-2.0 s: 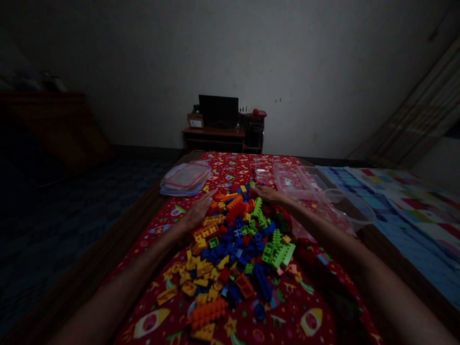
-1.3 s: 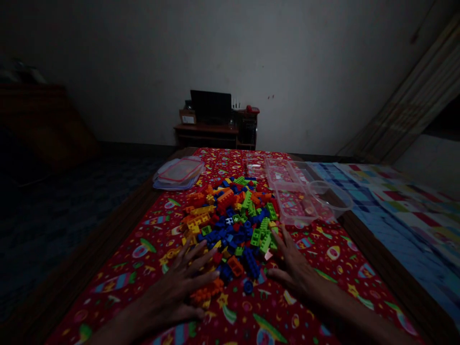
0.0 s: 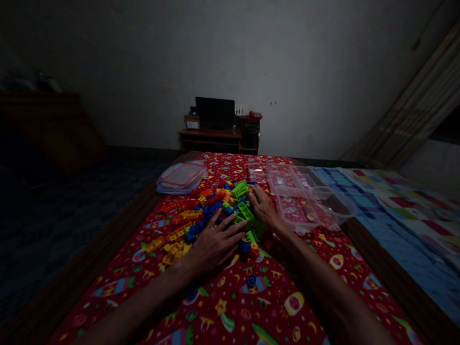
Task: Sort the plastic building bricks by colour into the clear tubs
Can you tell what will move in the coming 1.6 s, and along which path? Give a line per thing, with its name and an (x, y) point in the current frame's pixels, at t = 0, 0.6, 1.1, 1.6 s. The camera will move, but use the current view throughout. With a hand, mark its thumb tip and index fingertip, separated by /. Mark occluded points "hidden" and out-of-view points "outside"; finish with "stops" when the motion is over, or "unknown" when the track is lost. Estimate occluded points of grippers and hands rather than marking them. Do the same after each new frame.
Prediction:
pile of multicoloured plastic bricks: (218, 217) (217, 218) (213, 227) (219, 228)
left hand: (236, 246)/(248, 237) (223, 237)/(231, 219) (165, 219)/(170, 210) (175, 235)/(176, 216)
right hand: (249, 196)/(247, 187) (239, 187)/(237, 194) (243, 199)/(243, 199) (261, 242)/(261, 221)

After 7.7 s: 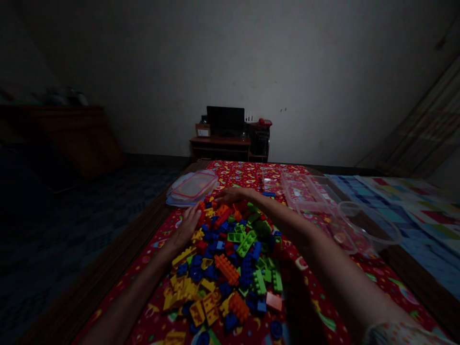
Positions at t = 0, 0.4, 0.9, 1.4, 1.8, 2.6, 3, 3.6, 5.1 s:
pile of multicoloured plastic bricks: (226, 257) (232, 259) (231, 247) (234, 253) (243, 250) (243, 238) (245, 234) (259, 244) (246, 244)
left hand: (199, 210)/(200, 202) (228, 214)/(231, 203) (196, 262)/(198, 227) (205, 303)/(201, 252) (232, 271)/(230, 231) outside/(207, 294) (234, 291)/(250, 272) (230, 219)/(236, 200) unknown
right hand: (213, 205)/(215, 202) (237, 204)/(241, 210) (227, 287)/(211, 260) (252, 258)/(247, 245) (273, 235)/(266, 227) outside/(245, 330) (259, 282)/(256, 272) outside (242, 184)/(239, 182)

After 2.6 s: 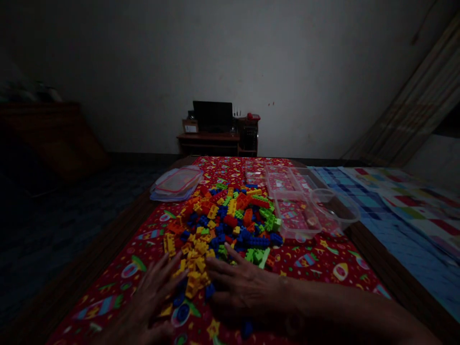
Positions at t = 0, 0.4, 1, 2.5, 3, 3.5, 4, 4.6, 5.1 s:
pile of multicoloured plastic bricks: (221, 226) (223, 222) (233, 230) (228, 234) (231, 234) (236, 232) (234, 231) (236, 231) (239, 229)
left hand: (177, 322)/(186, 275) (212, 273)/(225, 254) (207, 209)/(213, 191) unknown
right hand: (222, 317)/(218, 301) (234, 262)/(233, 255) outside/(218, 337) (223, 177)/(221, 176) (228, 191)/(228, 192) (252, 188)/(247, 186) (259, 215)/(252, 206) (289, 253)/(282, 249) (279, 260)/(273, 246)

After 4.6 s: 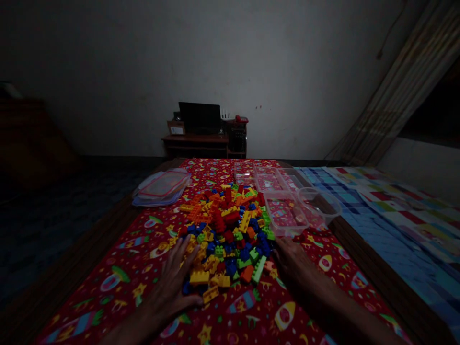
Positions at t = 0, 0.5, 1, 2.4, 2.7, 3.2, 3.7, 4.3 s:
pile of multicoloured plastic bricks: (226, 232) (228, 230) (224, 220) (225, 237) stops
bunch of red bricks: (226, 218) (226, 218) (226, 218) (218, 206) (227, 211) (223, 212) (236, 197) (267, 184)
left hand: (204, 297)/(199, 249) (225, 259)/(222, 218) (223, 265)/(234, 245) (219, 201)/(220, 188) (217, 199)/(218, 186) (221, 216)/(225, 199) (223, 209)/(225, 190) (223, 201)/(225, 194)
right hand: (278, 250)/(272, 247) (268, 257)/(263, 244) (237, 259)/(227, 237) (221, 221)/(220, 201) (235, 212)/(230, 212) (231, 215)/(230, 213) (237, 197)/(233, 192) (274, 184)/(269, 181)

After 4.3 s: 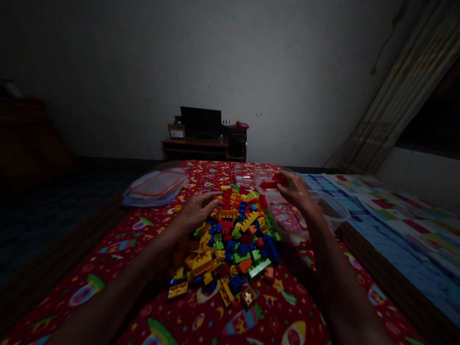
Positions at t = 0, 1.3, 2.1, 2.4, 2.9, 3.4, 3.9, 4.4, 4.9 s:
bunch of red bricks: (272, 182) hidden hidden hidden hidden (281, 211) stops
red brick: (262, 201) (245, 195) (237, 186) (224, 201) (234, 185) (286, 205) hidden hidden hidden
red brick: hidden (212, 187) (202, 183) (200, 184) (198, 185) (214, 197) (216, 198) (218, 200) (265, 193)
left hand: (223, 201)/(225, 194) (203, 183)/(209, 176) (198, 173)/(203, 181) (196, 174)/(200, 181) (204, 181)/(207, 183) (219, 193)/(220, 189) (220, 197)/(223, 193) (220, 195)/(221, 190) (231, 216)/(236, 204)
right hand: (278, 185)/(272, 182) (241, 193)/(239, 190) (238, 187)/(236, 186) (220, 204)/(224, 202) (237, 188)/(238, 193) (283, 197)/(282, 195) (233, 202)/(232, 204) (229, 196)/(228, 195) (261, 191)/(262, 191)

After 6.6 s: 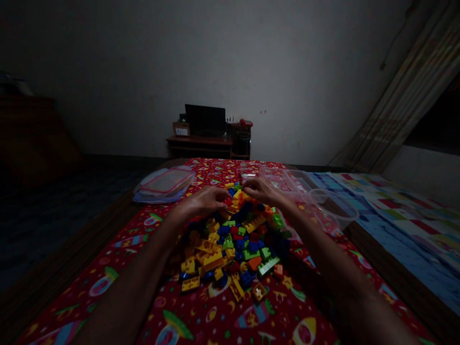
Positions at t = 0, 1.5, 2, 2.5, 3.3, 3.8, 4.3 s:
small red brick: hidden (208, 189) (204, 183) (207, 186) (144, 235) (178, 242) (219, 195)
left hand: (228, 207)/(231, 203) (214, 189)/(213, 185) (214, 187)/(212, 182) (212, 189)/(219, 183) (163, 235)/(163, 230) (192, 238)/(193, 225) (231, 193)/(233, 192)
right hand: (246, 192)/(243, 196) (285, 195)/(284, 190) (249, 212)/(246, 214) (242, 226)/(233, 225) (222, 254)/(212, 242) (244, 219)/(236, 222) (254, 216)/(253, 219)

